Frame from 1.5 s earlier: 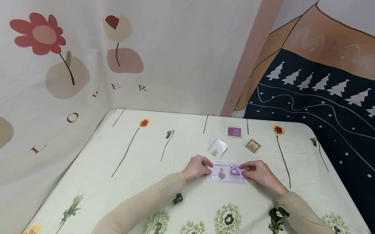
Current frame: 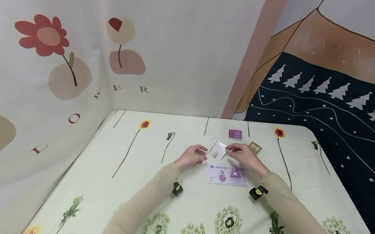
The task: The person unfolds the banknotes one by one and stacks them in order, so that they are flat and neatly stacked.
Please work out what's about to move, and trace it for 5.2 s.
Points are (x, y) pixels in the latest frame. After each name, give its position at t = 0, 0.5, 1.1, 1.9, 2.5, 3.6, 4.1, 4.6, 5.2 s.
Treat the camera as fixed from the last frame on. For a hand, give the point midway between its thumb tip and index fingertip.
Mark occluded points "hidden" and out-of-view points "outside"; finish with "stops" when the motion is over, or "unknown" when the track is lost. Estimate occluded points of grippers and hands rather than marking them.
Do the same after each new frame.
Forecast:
left hand: (202, 156) (204, 154) (207, 150) (208, 147) (204, 145) (207, 148) (209, 147) (210, 147) (207, 145)
right hand: (222, 151) (216, 149) (216, 149) (216, 149) (217, 147) (214, 148) (210, 150) (211, 149) (213, 148)

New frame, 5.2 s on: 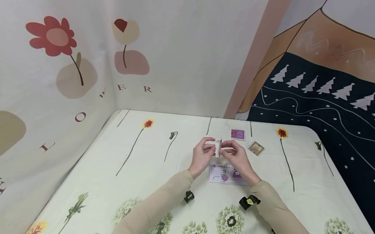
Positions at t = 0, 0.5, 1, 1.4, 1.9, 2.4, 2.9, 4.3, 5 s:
white and olive play banknote: (218, 148) (219, 148) (220, 151) (222, 156) (227, 161) (230, 168) (231, 171) stops
left hand: (210, 145) (206, 145) (201, 148) (201, 152) (205, 157) (209, 165) (210, 170) stops
right hand: (216, 148) (222, 146) (229, 151) (233, 155) (238, 160) (240, 165) (240, 169) (237, 172) (238, 172)

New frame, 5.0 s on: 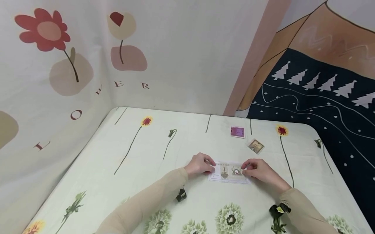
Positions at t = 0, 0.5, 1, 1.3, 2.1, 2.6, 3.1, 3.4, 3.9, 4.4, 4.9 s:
magenta play banknote: (237, 132) (237, 132) (237, 132) (237, 132) (236, 132) (235, 133) (235, 134) (235, 134) (235, 135) (233, 135) (230, 135)
left hand: (210, 169) (210, 162) (212, 156) (212, 150) (215, 139) (219, 135) (225, 132) (227, 133) (227, 135) (224, 134) (219, 133)
right hand: (238, 171) (241, 164) (244, 147) (243, 139) (239, 134) (238, 135) (237, 135) (237, 135) (236, 136) (234, 137) (233, 135)

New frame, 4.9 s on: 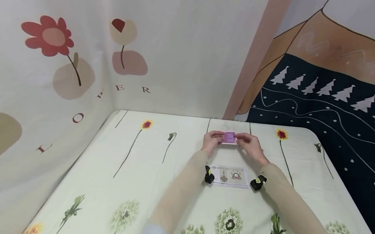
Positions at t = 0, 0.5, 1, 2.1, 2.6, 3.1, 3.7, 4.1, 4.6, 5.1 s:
magenta play banknote: (229, 138) (228, 138) (228, 139) (230, 148) (228, 151) (228, 154) (228, 160) (230, 166) (229, 173) (229, 175)
left hand: (219, 136) (217, 137) (221, 141) (218, 146) (212, 148) (209, 152) (207, 157) (208, 163) (208, 170) (209, 172)
right hand: (232, 138) (232, 136) (229, 139) (232, 148) (237, 152) (238, 154) (238, 158) (238, 164) (238, 170) (237, 172)

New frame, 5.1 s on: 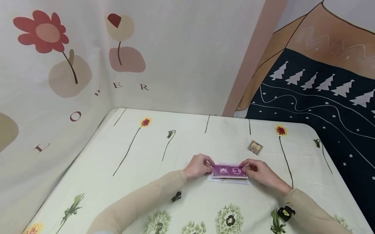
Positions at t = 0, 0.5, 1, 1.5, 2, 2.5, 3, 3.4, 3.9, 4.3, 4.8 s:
brown play banknote: (255, 148) (255, 148) (255, 148) (255, 148) (255, 148) (255, 148) (254, 148) (250, 149) (249, 150) (249, 150) (242, 149)
left hand: (208, 169) (208, 169) (209, 170) (208, 170) (211, 162) (218, 160) (225, 156) (233, 155) (240, 151) (242, 149) (236, 147)
right hand: (237, 169) (236, 170) (235, 170) (237, 169) (249, 157) (253, 148) (252, 150) (249, 150) (248, 151) (248, 151) (242, 152)

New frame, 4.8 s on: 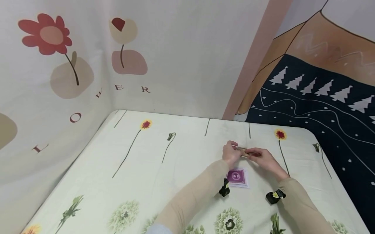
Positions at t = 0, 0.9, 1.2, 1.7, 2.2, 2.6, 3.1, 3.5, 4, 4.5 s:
brown play banknote: (243, 152) (234, 152) (233, 153) (229, 154) (226, 154) (227, 156) (226, 158) (226, 160) (228, 158) (227, 156)
left hand: (236, 150) (225, 149) (224, 151) (219, 153) (222, 155) (222, 156) (222, 156) (223, 155) (222, 155) (215, 149)
right hand: (242, 155) (236, 150) (236, 150) (231, 150) (227, 150) (226, 153) (222, 154) (224, 154) (225, 153) (232, 152)

